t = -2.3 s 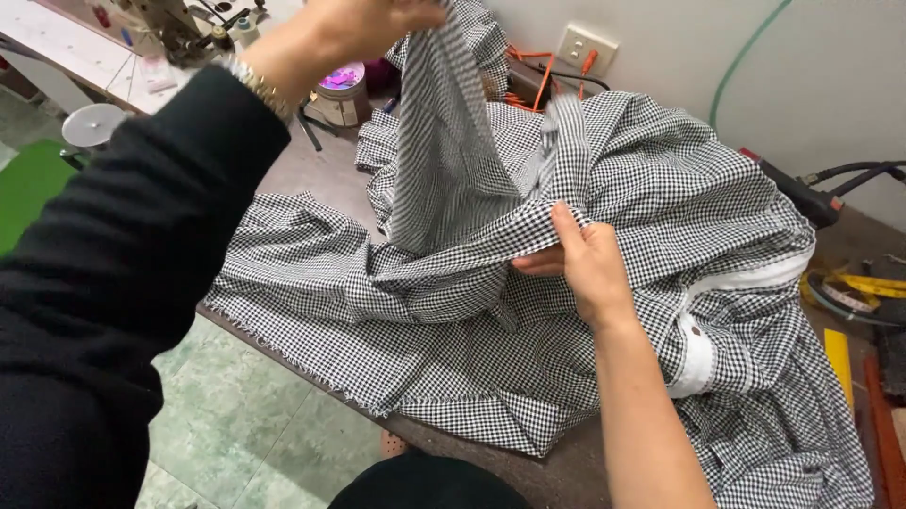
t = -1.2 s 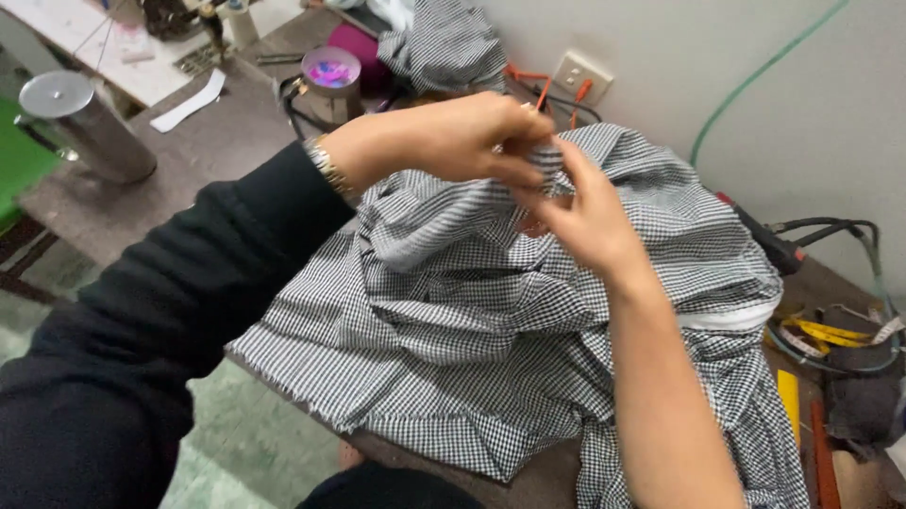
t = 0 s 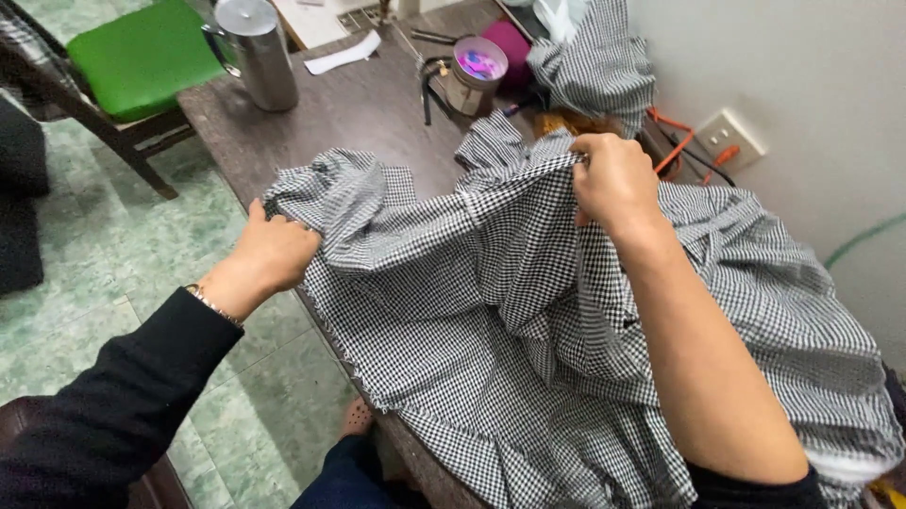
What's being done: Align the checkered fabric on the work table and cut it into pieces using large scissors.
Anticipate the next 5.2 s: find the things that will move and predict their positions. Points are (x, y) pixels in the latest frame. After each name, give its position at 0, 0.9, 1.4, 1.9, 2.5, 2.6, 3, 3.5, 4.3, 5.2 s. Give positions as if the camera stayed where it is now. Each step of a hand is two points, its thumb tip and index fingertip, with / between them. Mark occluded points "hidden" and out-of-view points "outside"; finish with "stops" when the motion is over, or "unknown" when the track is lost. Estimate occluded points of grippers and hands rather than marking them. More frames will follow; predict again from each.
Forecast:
black-and-white checkered fabric garment: (552, 318) (507, 249) (525, 274) (514, 243) (547, 270) (550, 262) (545, 257) (532, 273) (525, 279) (525, 293)
left hand: (298, 253)/(305, 252) (345, 44)/(332, 55) (375, 104)/(363, 106) (381, 9)/(379, 5) (337, 97)/(351, 98) (339, 111)/(347, 112) (316, 49)/(334, 52) (321, 157)/(342, 154) (300, 90)/(311, 71) (354, 326)/(354, 322)
right hand: (577, 166)/(565, 153) (463, 49)/(463, 33) (609, 358)/(647, 337) (736, 224)/(768, 203) (526, 368)/(525, 370) (497, 390)/(496, 391) (470, 395)/(476, 396) (474, 390)/(476, 395) (469, 415)/(468, 406) outside

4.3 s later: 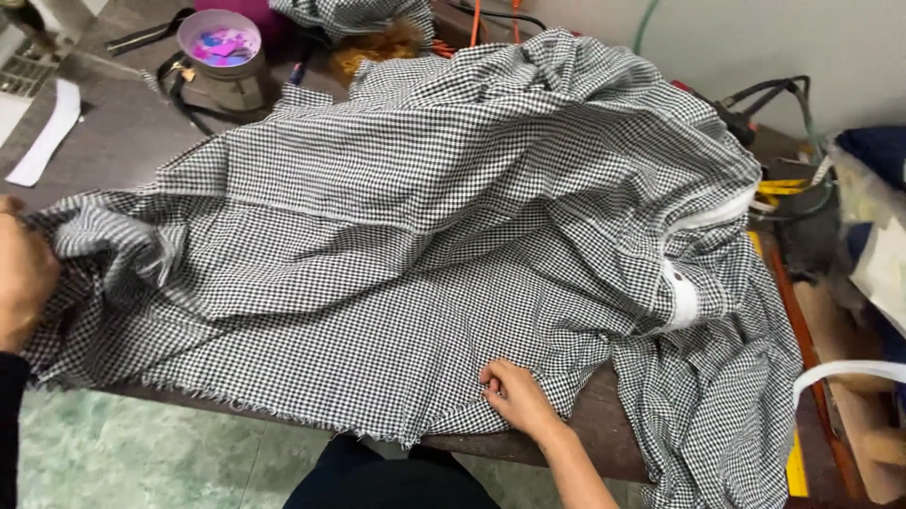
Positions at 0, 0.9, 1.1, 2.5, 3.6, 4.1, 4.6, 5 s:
black-and-white checkered fabric garment: (446, 247) (455, 261) (465, 253) (527, 266) (548, 277) (580, 277) (587, 285) (584, 290)
left hand: (42, 236)/(32, 205) (340, 420)/(336, 417) (314, 290)/(312, 285) unknown
right hand: (488, 395)/(482, 389) (551, 476)/(550, 475) (578, 348)/(575, 350) (696, 347)/(693, 342) (644, 470)/(646, 461) (712, 401)/(699, 381) (696, 365)/(687, 359) (663, 346)/(665, 340)

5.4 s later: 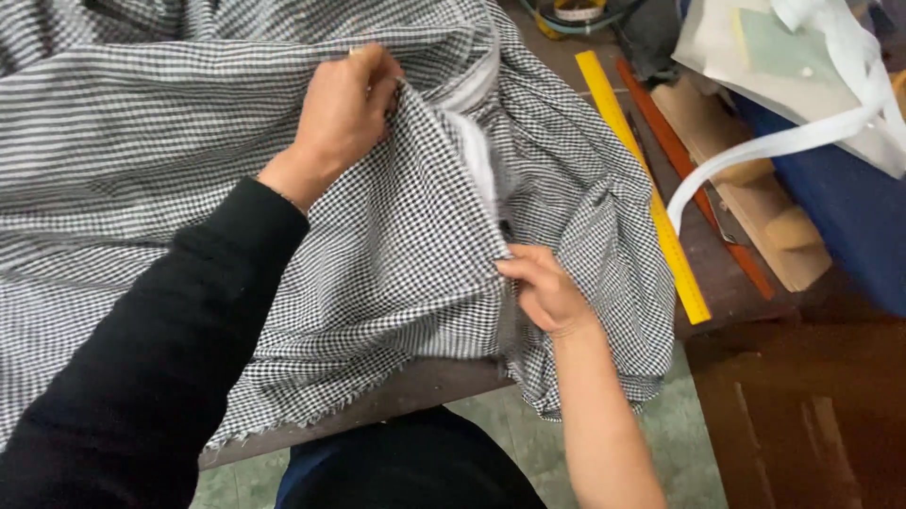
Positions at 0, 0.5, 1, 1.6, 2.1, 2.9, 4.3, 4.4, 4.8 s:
black-and-white checkered fabric garment: (347, 205) (360, 206) (231, 194) (215, 225) (222, 223) (242, 209) (224, 216) stops
left hand: (385, 82)/(394, 82) (405, 104)/(411, 104) (445, 230)/(463, 200) (367, 360)/(376, 312) (304, 321)/(316, 329) (273, 294)/(285, 302) (395, 262)/(399, 252) (396, 262)/(400, 252) (386, 275)/(377, 242)
right hand: (498, 266)/(478, 257) (512, 329)/(515, 333) (511, 337)/(497, 309) (467, 246)/(461, 244) (452, 260)/(429, 244) (450, 239)/(442, 234) (442, 229)/(439, 234) (427, 245)/(433, 244) (441, 238)/(453, 236)

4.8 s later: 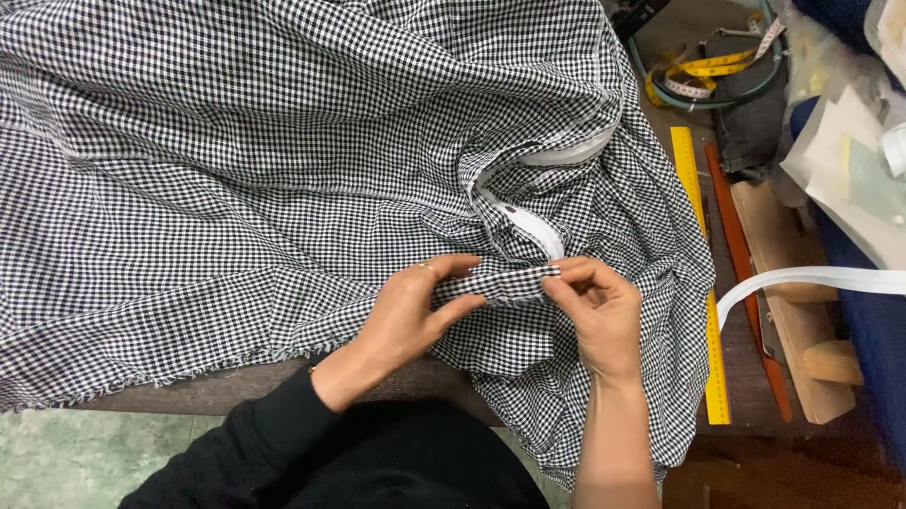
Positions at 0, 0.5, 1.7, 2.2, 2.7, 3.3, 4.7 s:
black-and-white checkered fabric garment: (347, 191) (347, 193) (347, 143) (362, 97) (372, 82) (363, 86) (352, 142)
left hand: (480, 299)/(479, 262) (434, 306)/(433, 284) (522, 186)/(517, 178) (570, 181)/(559, 167) (588, 172)/(559, 177) (560, 180)/(555, 177) (496, 238)/(488, 219)
right hand: (543, 279)/(555, 282) (549, 268)/(564, 272) (541, 306)/(540, 288) (558, 249)/(562, 236) (554, 225)/(560, 218) (549, 227)/(553, 223) (559, 239)/(569, 232)

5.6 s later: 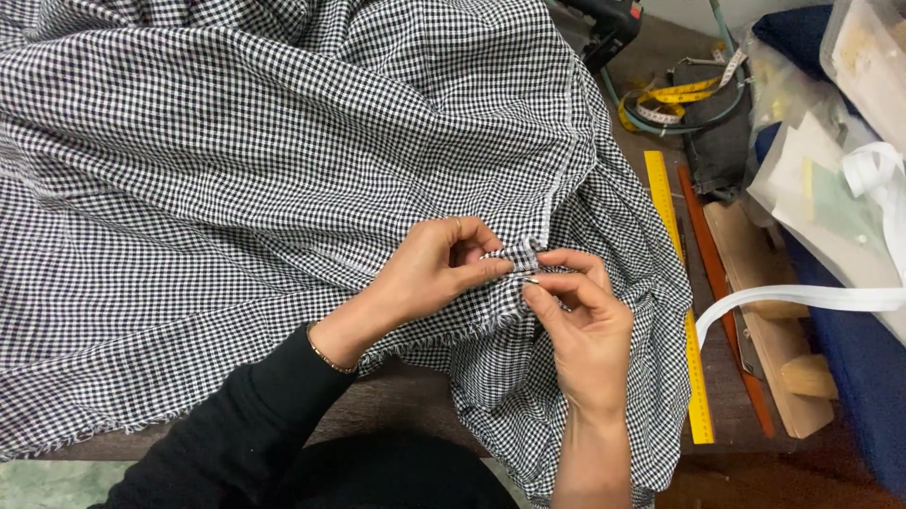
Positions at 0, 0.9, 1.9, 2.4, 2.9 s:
black-and-white checkered fabric garment: (340, 198) (355, 195) (275, 212) (252, 230) (209, 218)
left hand: (507, 274)/(498, 262) (506, 278)/(503, 270) (212, 291)/(210, 264) (195, 389)/(207, 334) outside
right hand: (523, 286)/(530, 280) (528, 276)/(544, 275) (642, 289)/(644, 288) (673, 319)/(672, 322) (657, 308)/(657, 311)

